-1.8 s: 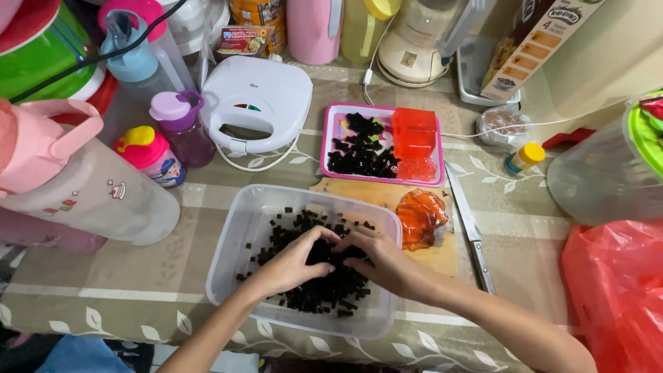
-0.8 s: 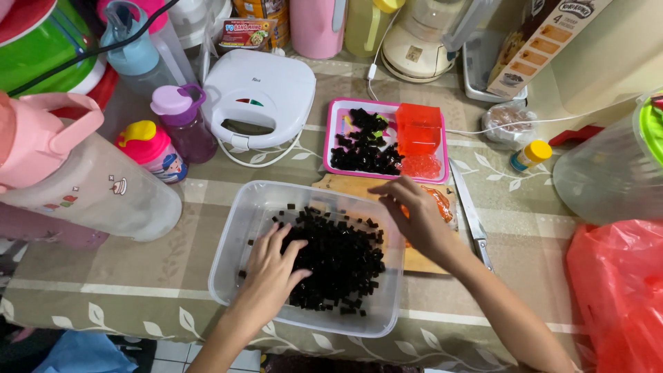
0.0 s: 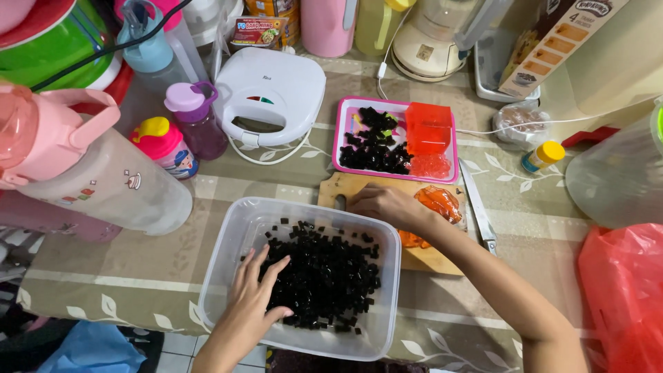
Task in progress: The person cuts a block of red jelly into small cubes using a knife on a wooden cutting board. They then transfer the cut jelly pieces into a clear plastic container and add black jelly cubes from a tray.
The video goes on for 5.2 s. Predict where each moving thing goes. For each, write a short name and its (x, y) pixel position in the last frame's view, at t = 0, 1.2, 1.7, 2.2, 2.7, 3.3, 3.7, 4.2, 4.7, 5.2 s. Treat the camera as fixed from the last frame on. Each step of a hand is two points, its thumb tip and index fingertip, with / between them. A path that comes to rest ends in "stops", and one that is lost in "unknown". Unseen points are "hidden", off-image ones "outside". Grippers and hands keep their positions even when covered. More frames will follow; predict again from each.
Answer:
clear plastic container: (300, 278) (306, 276) (317, 259) stops
handful of black jelly cubes: (375, 145) (375, 145) (375, 145) (375, 145) (385, 146) (381, 146) (381, 147) (381, 144) (375, 130) (374, 138)
left hand: (291, 311)/(288, 259) (326, 341)/(316, 350) (348, 346)/(344, 305) (363, 159)/(362, 142) (365, 172)/(364, 138) (352, 168)/(351, 140) (358, 172)/(354, 137) (364, 169)/(356, 131) (367, 153)/(359, 118) (370, 155)/(361, 122)
right hand: (355, 214)/(349, 214) (355, 240)/(347, 241) (379, 192)/(371, 185) (407, 168)/(400, 161) (407, 160)/(399, 154) (406, 159)/(398, 152) (408, 169)/(403, 162) (394, 144)/(389, 140) (378, 115)/(375, 108) (375, 167)/(369, 132)

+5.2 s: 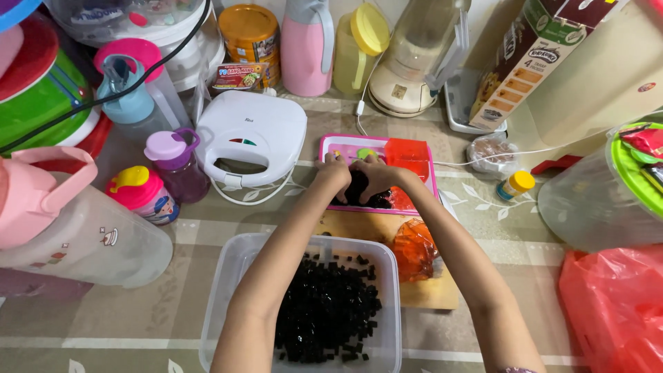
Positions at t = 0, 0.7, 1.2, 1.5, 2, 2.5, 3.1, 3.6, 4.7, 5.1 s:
handful of black jelly cubes: (356, 182) (357, 178) (360, 172) (366, 163) (358, 243) (336, 333) hidden hidden hidden hidden
small heap of black jelly cubes: hidden hidden hidden (351, 213) (351, 213) (351, 213) (351, 213) (351, 213) (360, 192) (360, 186)
left hand: (353, 191)/(343, 159) (346, 189)/(338, 163) (366, 184)/(362, 167) (366, 163)/(364, 148) (355, 217)/(356, 191) (331, 294)/(339, 272) (331, 253)/(339, 237) (334, 256)/(340, 240) (344, 205)/(344, 172) (344, 207)/(342, 170)
right hand: (359, 204)/(351, 169) (350, 199)/(350, 170) (356, 179)/(349, 167) (354, 170)/(351, 156) (359, 231)/(349, 203) (356, 287)/(337, 281) (362, 223)/(360, 223) (365, 227)/(360, 222) (383, 203)/(370, 192) (364, 202)/(358, 185)

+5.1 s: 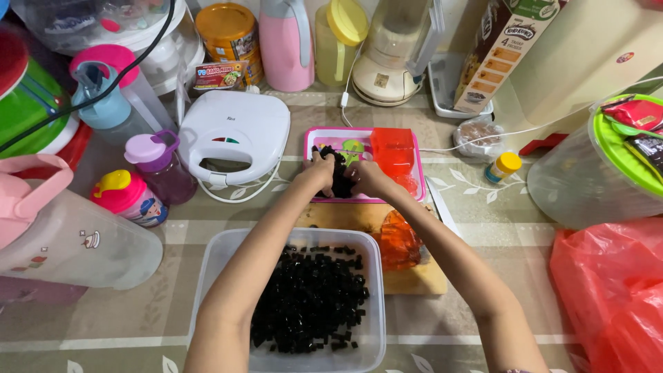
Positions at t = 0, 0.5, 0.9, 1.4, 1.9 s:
right hand: (353, 191)/(346, 175) (360, 165)/(352, 159) (365, 172)/(364, 166) (362, 170)/(355, 170) (372, 178)/(366, 177)

